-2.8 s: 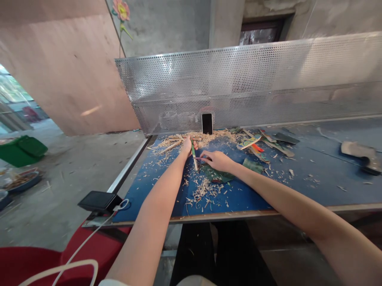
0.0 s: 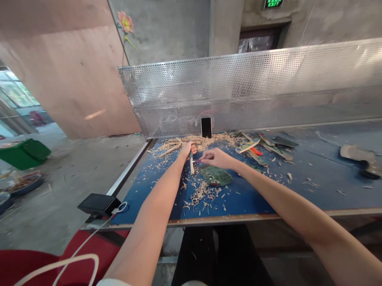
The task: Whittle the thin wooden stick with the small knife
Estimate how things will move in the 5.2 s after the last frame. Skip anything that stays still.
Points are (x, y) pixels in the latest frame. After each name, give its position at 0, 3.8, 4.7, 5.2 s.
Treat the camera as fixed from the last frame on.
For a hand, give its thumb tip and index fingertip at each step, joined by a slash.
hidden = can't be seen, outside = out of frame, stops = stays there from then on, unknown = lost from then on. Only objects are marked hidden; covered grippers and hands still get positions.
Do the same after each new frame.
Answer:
small knife: (200, 160) (198, 175) (198, 158) (196, 171)
right hand: (200, 165)/(201, 166) (199, 176)/(202, 176) (198, 160)/(198, 162) (195, 175)/(199, 176)

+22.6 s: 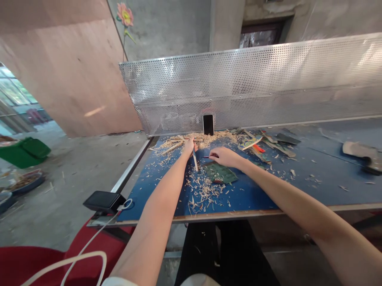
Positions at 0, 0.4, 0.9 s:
right hand: (210, 157)/(210, 160) (206, 159)/(202, 160) (203, 158)/(199, 159)

